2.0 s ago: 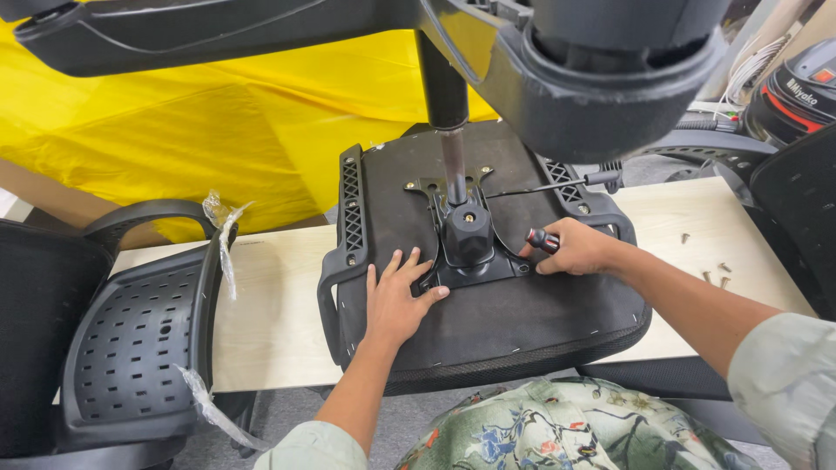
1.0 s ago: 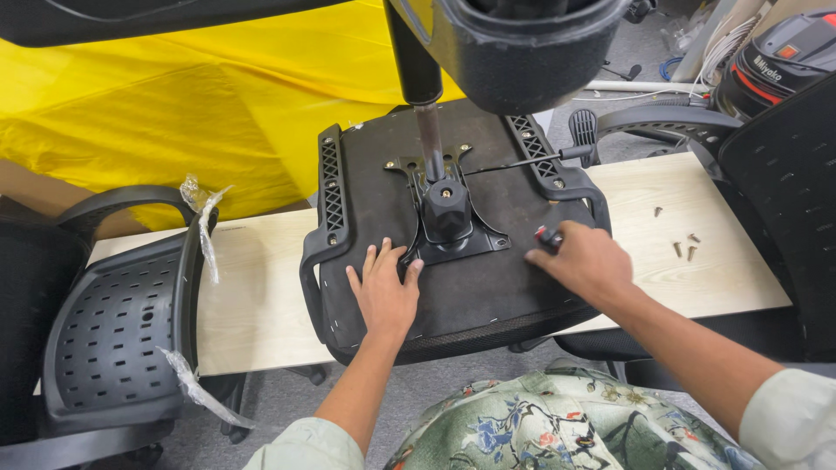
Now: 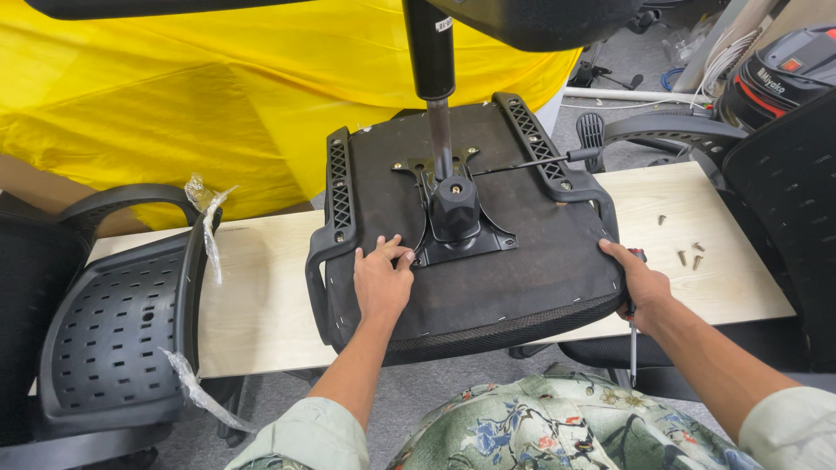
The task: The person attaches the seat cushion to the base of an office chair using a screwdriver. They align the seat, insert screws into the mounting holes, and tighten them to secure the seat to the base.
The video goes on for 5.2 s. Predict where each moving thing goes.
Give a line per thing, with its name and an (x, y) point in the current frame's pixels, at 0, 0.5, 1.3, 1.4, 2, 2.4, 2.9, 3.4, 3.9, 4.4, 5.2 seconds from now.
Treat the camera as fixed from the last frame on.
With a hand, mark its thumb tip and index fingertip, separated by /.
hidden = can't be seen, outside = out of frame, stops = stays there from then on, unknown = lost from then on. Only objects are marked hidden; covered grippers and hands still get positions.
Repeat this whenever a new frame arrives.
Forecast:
red and black screwdriver: (634, 317) (630, 315) (613, 259) (581, 259) (570, 265) (570, 255) (563, 264) (571, 263) (570, 263) (574, 259) (576, 266)
left hand: (408, 256)/(410, 254) (405, 254)/(408, 253) (404, 257)/(406, 253) (413, 256)/(408, 243) (510, 288)/(501, 231) (519, 287)/(504, 230) (520, 294)/(491, 270) (531, 299)/(505, 240) (534, 310)/(510, 245) (518, 305)/(507, 253) (461, 303)/(405, 269)
right hand: (604, 244)/(614, 272) (603, 244)/(611, 270) (589, 231)/(590, 231) (556, 235)/(555, 232) (542, 231)/(537, 235) (519, 234)/(540, 251) (520, 250)/(523, 256) (524, 234)/(536, 241) (525, 239)/(531, 244) (530, 234)/(531, 242) (524, 238)/(530, 246)

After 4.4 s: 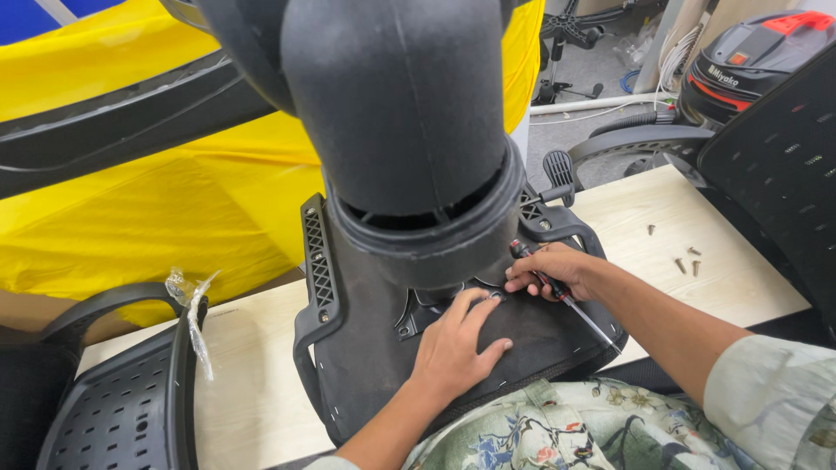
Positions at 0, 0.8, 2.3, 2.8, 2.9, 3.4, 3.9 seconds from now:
red and black screwdriver: (559, 291) (561, 300) (568, 299) (579, 311) (567, 296) (553, 288) (550, 288)
left hand: (507, 353)/(489, 299) (451, 356)/(391, 327) (429, 340)/(389, 321) (430, 337)/(392, 318) (432, 332)/(391, 313) (454, 189)/(352, 142) (472, 176)/(396, 119)
right hand: (512, 272)/(514, 278) (505, 278)/(513, 284) (512, 278)/(519, 279) (523, 258)/(515, 270) (516, 261)/(510, 270) (505, 262)/(505, 269) (504, 263)/(505, 268)

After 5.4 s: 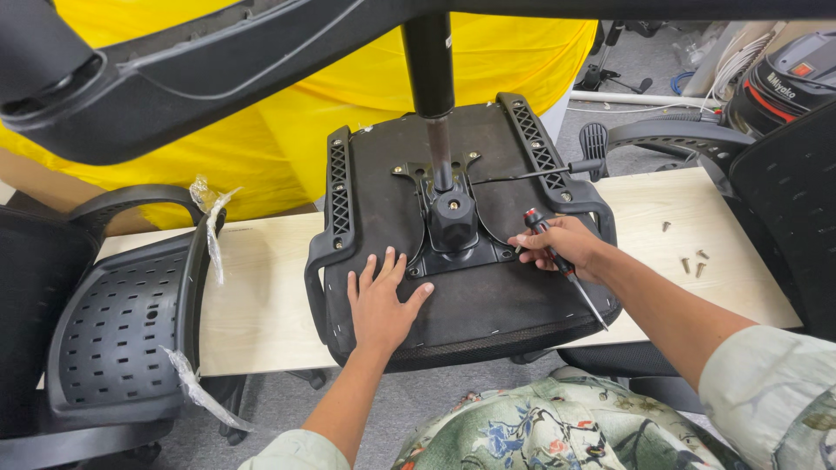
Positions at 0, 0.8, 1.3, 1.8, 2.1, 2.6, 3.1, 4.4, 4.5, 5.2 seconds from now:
red and black screwdriver: (562, 264) (554, 253) (548, 248) (528, 232) (526, 231) (557, 205) (557, 193) (525, 192) (524, 191) (517, 192)
left hand: (431, 288)/(401, 258) (421, 278)/(404, 255) (422, 276)/(404, 255) (422, 276)/(404, 254) (422, 276)/(404, 254) (421, 276)/(403, 255) (421, 276)/(403, 256) (421, 277)/(403, 255) (421, 277)/(403, 256) (505, 263)/(493, 246)
right hand: (520, 239)/(521, 241) (509, 247)/(515, 250) (511, 246)/(519, 246) (515, 256)/(518, 245) (507, 252)/(530, 247) (540, 190)/(553, 173) (570, 177)/(586, 137) (530, 188)/(540, 137) (523, 190)/(534, 139) (509, 192)/(526, 140)

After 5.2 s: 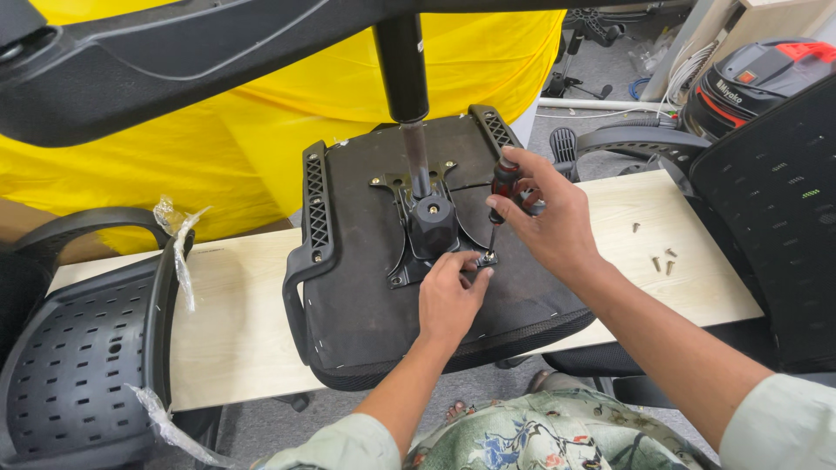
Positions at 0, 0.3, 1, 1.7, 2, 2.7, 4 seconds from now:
left hand: (488, 273)/(476, 256) (498, 255)/(485, 255) (491, 258)/(485, 256) (486, 257)/(487, 253) (498, 259)/(488, 253) (492, 260)/(489, 245) (490, 258)/(486, 245)
right hand: (491, 203)/(506, 150) (495, 200)/(508, 146) (491, 200)/(508, 166) (492, 216)/(495, 200) (483, 224)/(495, 204) (492, 219)/(502, 182) (491, 206)/(516, 141)

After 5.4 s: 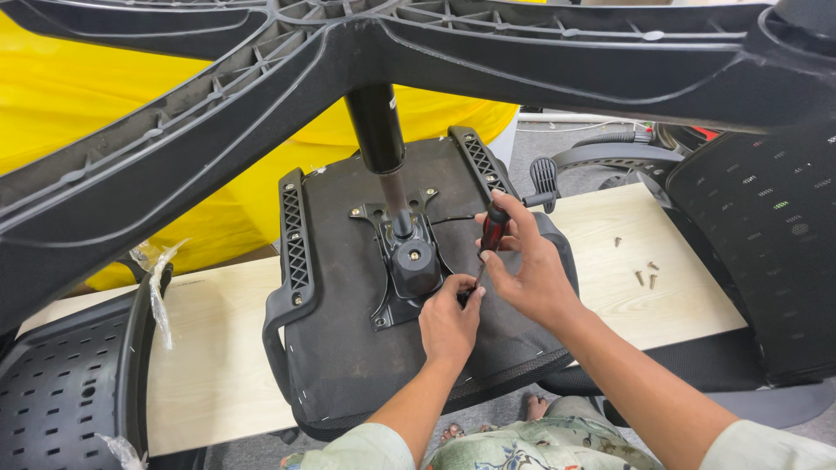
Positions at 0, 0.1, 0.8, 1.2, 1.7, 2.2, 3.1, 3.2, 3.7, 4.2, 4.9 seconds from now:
left hand: (479, 289)/(470, 283) (479, 289)/(470, 283) (479, 291)/(471, 284) (478, 287)/(472, 278) (435, 269)/(471, 285) (431, 257)/(468, 277) stops

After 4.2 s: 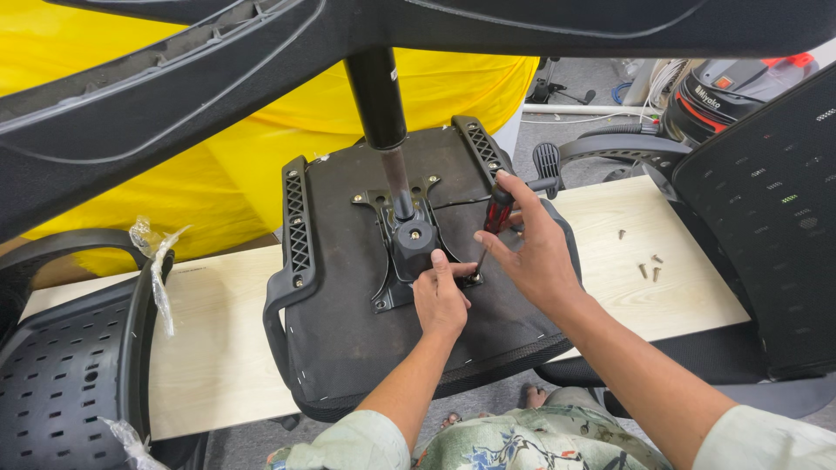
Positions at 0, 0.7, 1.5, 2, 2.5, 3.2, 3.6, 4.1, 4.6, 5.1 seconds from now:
left hand: (433, 250)/(474, 267) (434, 250)/(475, 267) (434, 249)/(475, 265) (435, 250)/(475, 265) (436, 250)/(476, 265) (436, 251)/(476, 266) (438, 251)/(476, 267) (469, 263)/(477, 266) (487, 276)/(476, 267) (482, 275)/(475, 263)
right hand: (479, 240)/(503, 175) (481, 245)/(501, 177) (483, 250)/(514, 182) (494, 247)/(526, 180) (492, 248)/(525, 181) (487, 251)/(517, 184) (487, 253)/(512, 186) (492, 243)/(511, 185) (483, 247)/(516, 181) (494, 217)/(502, 181)

